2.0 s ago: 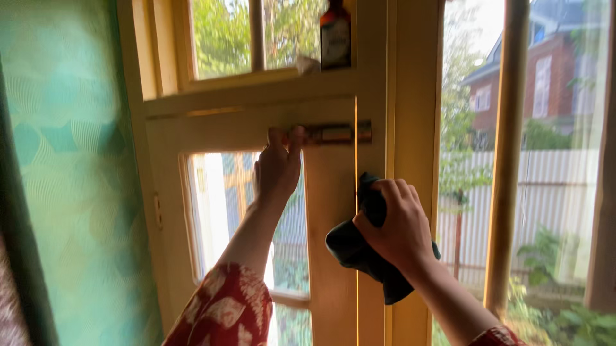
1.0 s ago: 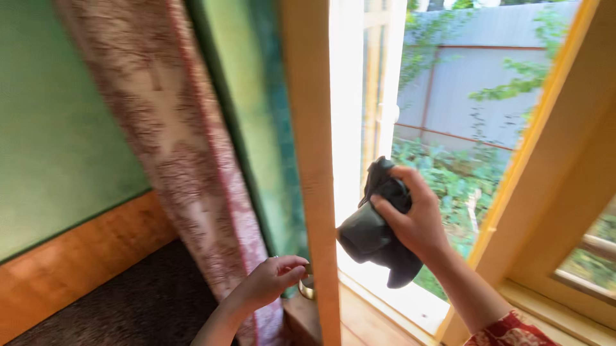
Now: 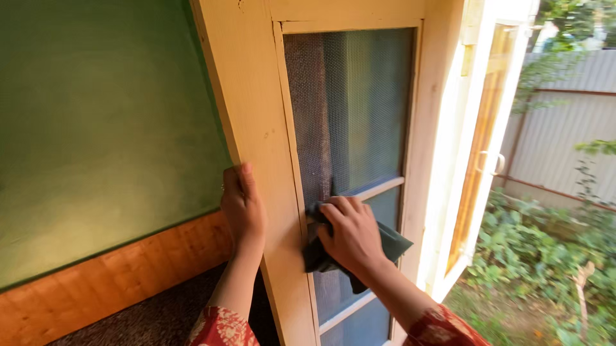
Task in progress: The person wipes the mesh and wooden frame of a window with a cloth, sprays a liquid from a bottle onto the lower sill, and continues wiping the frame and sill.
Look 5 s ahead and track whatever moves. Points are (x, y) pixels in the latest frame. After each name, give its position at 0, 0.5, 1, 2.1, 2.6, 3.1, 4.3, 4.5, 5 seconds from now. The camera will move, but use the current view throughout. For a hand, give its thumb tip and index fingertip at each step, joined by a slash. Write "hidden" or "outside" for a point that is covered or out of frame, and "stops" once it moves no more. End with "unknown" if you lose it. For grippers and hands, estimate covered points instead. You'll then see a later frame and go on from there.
dark green cloth: (352, 246) (411, 206) (432, 207) (362, 226) (373, 224) (325, 231) (402, 114) (371, 129) (387, 110)
wooden window panel with mesh screen: (354, 219) (362, 215) (360, 220) (352, 220) (350, 223) (329, 217) (364, 197) stops
left hand: (247, 163)/(250, 172) (234, 164)/(239, 168) (236, 165)/(239, 168) (227, 170)/(235, 172) (226, 164)/(234, 165) (217, 159)/(226, 161) (242, 121)/(226, 119) stops
right hand: (322, 224)/(323, 207) (372, 193)/(378, 185) (407, 184)/(406, 173) (323, 214)/(322, 203) (339, 209)/(334, 196) (289, 217)/(284, 202) (371, 93)/(402, 57) (347, 139)/(347, 106) (376, 93)/(387, 63)

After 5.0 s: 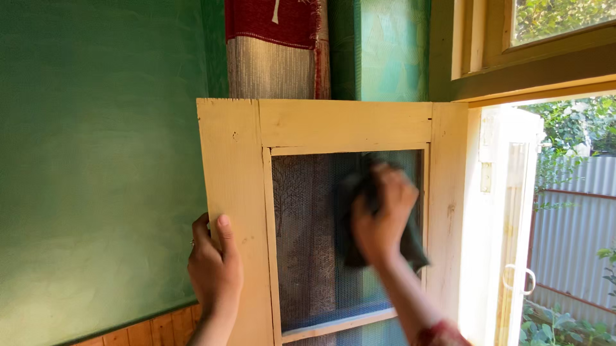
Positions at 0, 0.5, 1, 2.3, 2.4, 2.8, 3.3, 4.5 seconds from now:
dark green cloth: (377, 216) (393, 211) (305, 325) (297, 244) (299, 288) (310, 209) (390, 204) (346, 279)
wooden window panel with mesh screen: (346, 322) (344, 342) outside outside outside (338, 331) (331, 322) outside
left hand: (223, 217)/(210, 213) (220, 219)/(206, 213) (210, 220)/(198, 213) (215, 225)/(205, 219) (215, 223)/(203, 216) (216, 223)/(206, 218) (204, 225)/(193, 219) (205, 219)/(195, 213)
right hand: (366, 197)/(375, 171) (394, 192)/(404, 167) (272, 333)/(274, 293) (286, 250)/(288, 222) (291, 312)/(289, 274) (310, 231)/(289, 200) (375, 205)/(371, 164) (328, 280)/(332, 256)

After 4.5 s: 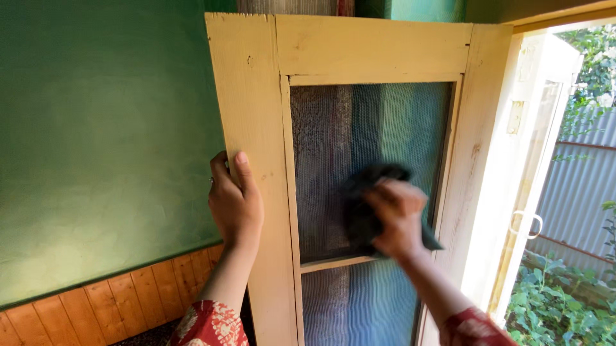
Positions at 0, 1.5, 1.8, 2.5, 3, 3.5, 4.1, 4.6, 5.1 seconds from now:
dark green cloth: (380, 213) (387, 221) (354, 261) (402, 275) (325, 232) (315, 244) (310, 172) (321, 233) (313, 177)
left hand: (240, 153)/(228, 149) (237, 155)/(226, 153) (238, 159)/(228, 155) (235, 160)/(226, 158) (232, 162)/(220, 158) (226, 152)/(217, 149) (231, 164)/(217, 159) (234, 161)/(223, 158) (238, 167)/(224, 163)
right hand: (361, 215)/(366, 192) (388, 213)/(403, 189) (342, 281)/(333, 255) (393, 265)/(393, 244) (325, 228)/(310, 211) (295, 255)/(297, 223) (286, 171)/(294, 137) (306, 228)/(310, 200) (297, 171)/(300, 139)

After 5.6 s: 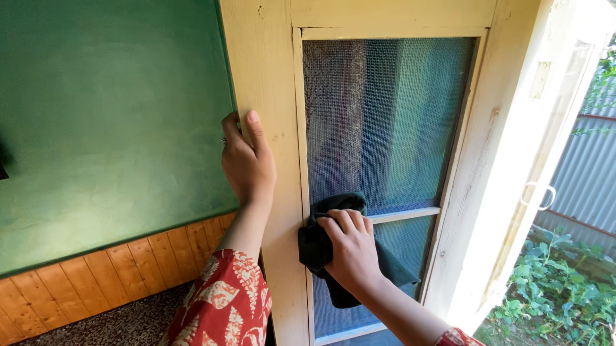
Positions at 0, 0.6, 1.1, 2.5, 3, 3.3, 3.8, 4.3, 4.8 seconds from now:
dark green cloth: (342, 250) (333, 233) (329, 138) (464, 147) (442, 237) (384, 246) (438, 233) (375, 243) (339, 95)
wooden window panel with mesh screen: (373, 240) (369, 234) (369, 211) (374, 242) (373, 242) (371, 238) (368, 238) (368, 235) (364, 229)
left hand: (252, 115)/(241, 112) (249, 111)/(235, 108) (250, 110)/(238, 109) (248, 113)/(234, 111) (248, 111)/(239, 111) (246, 111)/(237, 110) (242, 108)/(233, 108) (241, 105)/(231, 104) (237, 103)/(227, 102)
right hand: (328, 250)/(321, 218) (324, 233)/(320, 202) (316, 126)/(316, 84) (465, 125)/(470, 103) (443, 215)/(447, 202) (374, 219)/(379, 209) (428, 209)/(433, 195) (352, 221)/(359, 210) (316, 102)/(328, 44)

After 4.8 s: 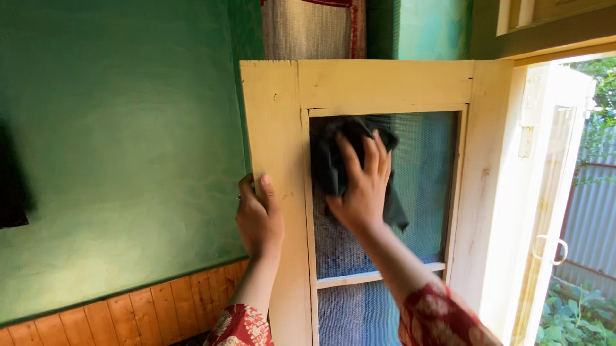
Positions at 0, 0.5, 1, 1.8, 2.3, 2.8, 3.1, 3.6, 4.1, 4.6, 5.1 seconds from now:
dark green cloth: (352, 171) (336, 193) (467, 97) (521, 118) (479, 209) (461, 255) (473, 241) (464, 259) (605, 96) (496, 136) (484, 256)
wooden window panel with mesh screen: (379, 293) (382, 236) (375, 207) (380, 223) (376, 256) (361, 240) (345, 213) (381, 208) (383, 202) (379, 212) (383, 222)
left hand: (265, 177)/(254, 174) (271, 175)/(258, 171) (264, 180)/(250, 173) (259, 176)/(249, 171) (253, 181)/(245, 179) (249, 191)/(236, 190) (236, 187)/(212, 175) (436, 134)/(438, 71) (423, 168)/(431, 85) (421, 171)/(434, 87) (405, 172)/(418, 123)
right hand: (331, 176)/(342, 133) (326, 203)/(314, 167) (471, 79)/(489, 45) (533, 106)/(552, 84) (493, 193)/(515, 173) (487, 236)/(507, 208) (495, 229)/(511, 202) (497, 239)/(506, 221) (577, 110)/outside (489, 139)/(514, 111) (490, 247)/(501, 226)

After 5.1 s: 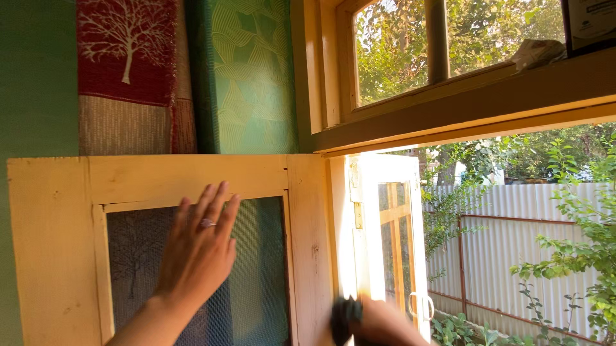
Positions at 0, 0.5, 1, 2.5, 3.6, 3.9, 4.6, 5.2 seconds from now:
dark green cloth: (345, 319) (315, 249) (330, 231) outside outside outside outside outside
wooden window panel with mesh screen: (200, 298) (199, 322) outside outside outside outside outside outside
left hand: (234, 239)/(234, 190) (103, 213)/(61, 175) (55, 272)/(35, 280) (64, 287)/(52, 307) (39, 292)/(55, 308) (29, 288)/(52, 304) outside outside
right hand: (347, 308)/(358, 284) (316, 234)/(326, 216) (329, 239)/(348, 197) outside outside outside outside outside

